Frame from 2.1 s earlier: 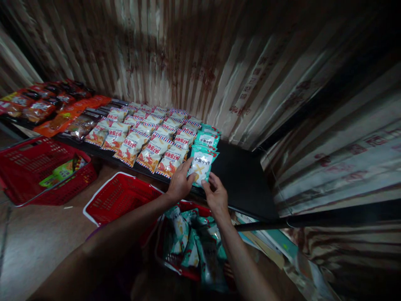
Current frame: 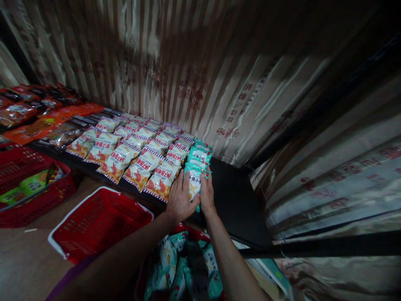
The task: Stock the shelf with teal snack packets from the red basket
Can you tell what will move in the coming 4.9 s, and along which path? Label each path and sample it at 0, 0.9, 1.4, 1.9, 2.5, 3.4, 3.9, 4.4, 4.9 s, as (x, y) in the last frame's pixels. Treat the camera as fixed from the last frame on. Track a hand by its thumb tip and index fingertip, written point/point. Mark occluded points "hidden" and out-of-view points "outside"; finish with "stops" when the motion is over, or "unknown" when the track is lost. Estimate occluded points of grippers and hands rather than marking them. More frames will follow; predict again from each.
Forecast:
teal snack packet: (194, 186) (193, 183) (192, 181) (191, 184) (191, 183) (184, 188) stops
teal snack packet: hidden hidden hidden hidden hidden outside (187, 294) outside hidden
left hand: (195, 195)/(187, 172) (194, 191)/(189, 172) (191, 189)/(189, 172) (190, 191)/(189, 175) (191, 192)/(189, 176) (192, 272)/(196, 273) unknown

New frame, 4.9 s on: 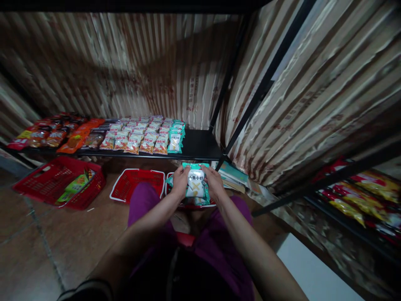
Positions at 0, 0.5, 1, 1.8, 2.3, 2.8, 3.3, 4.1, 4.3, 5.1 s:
teal snack packet: (195, 181) (195, 187) (197, 188) (196, 179) (197, 177) (194, 178) (191, 175) (190, 168) (189, 167) (191, 170)
left hand: (190, 166)/(189, 170) (187, 167)/(186, 170) (189, 165)/(189, 166) (192, 171)/(191, 170) (192, 185)/(188, 173) (190, 183)/(190, 180) (188, 181)/(188, 180) (187, 171)/(186, 173) (186, 169)/(184, 175) (187, 159)/(184, 154)
right hand: (201, 166)/(201, 167) (203, 165)/(204, 169) (206, 165)/(206, 167) (201, 167)/(200, 168) (203, 164)/(205, 158) (201, 156)/(201, 157) (201, 164)/(200, 164) (197, 175)/(196, 172) (197, 175)/(196, 172) (199, 179)/(197, 172)

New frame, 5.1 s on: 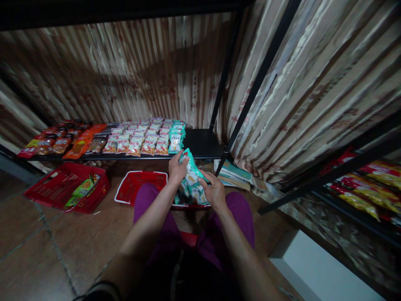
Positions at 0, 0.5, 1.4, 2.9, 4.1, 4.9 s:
left hand: (186, 158)/(184, 154) (179, 157)/(179, 158) (178, 157)/(178, 162) (187, 163)/(186, 167) (192, 169)/(188, 166) (195, 174)/(191, 165)
right hand: (200, 178)/(198, 171) (203, 178)/(202, 173) (194, 191)/(183, 184) (201, 173)/(200, 176) (199, 178)/(200, 173) (201, 177)/(198, 166)

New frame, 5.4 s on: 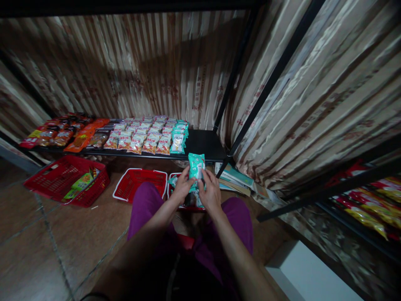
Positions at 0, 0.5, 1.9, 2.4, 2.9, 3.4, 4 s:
teal snack packet: (196, 169) (203, 172) (198, 171) (198, 162) (201, 143) (200, 131) (198, 128)
left hand: (198, 178)/(193, 166) (196, 175)/(198, 169) (195, 174)/(192, 172) (195, 165)/(192, 162) (195, 147)/(193, 145) (195, 137)/(194, 133) (196, 135)/(195, 131)
right hand: (200, 180)/(201, 170) (200, 179)/(203, 173) (201, 182)/(205, 174) (201, 167)/(202, 164) (202, 147)/(203, 146) (201, 134)/(203, 134) (200, 131)/(202, 130)

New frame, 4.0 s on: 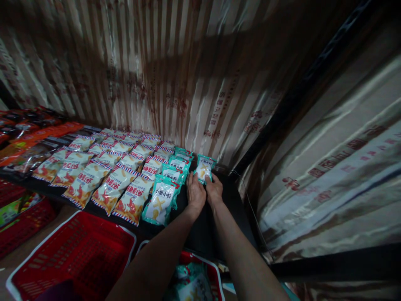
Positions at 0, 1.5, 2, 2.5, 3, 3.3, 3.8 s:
teal snack packet: (204, 169) (198, 166) (198, 166) (197, 167) stops

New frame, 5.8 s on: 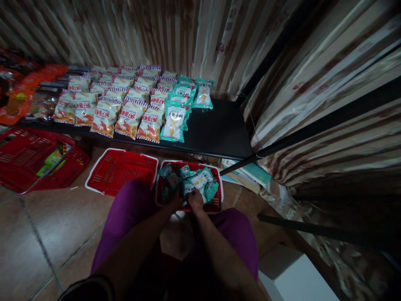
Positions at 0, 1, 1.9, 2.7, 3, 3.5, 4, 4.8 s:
teal snack packet: (187, 190) (191, 218) outside (177, 273) (171, 233) (189, 218) (187, 201) (195, 201)
left hand: (190, 195)/(184, 188) (186, 241)/(182, 198) (160, 287)/(163, 243) (172, 296)/(173, 233) (160, 202)/(160, 192) (184, 245)/(184, 209) (182, 224)/(177, 196) (183, 230)/(177, 207)
right hand: (191, 194)/(191, 190) (214, 209)/(211, 197) (211, 292)/(209, 257) (204, 227)/(206, 209) (199, 262)/(191, 237) (201, 232)/(203, 221) (196, 242)/(207, 223) (205, 244)/(220, 229)

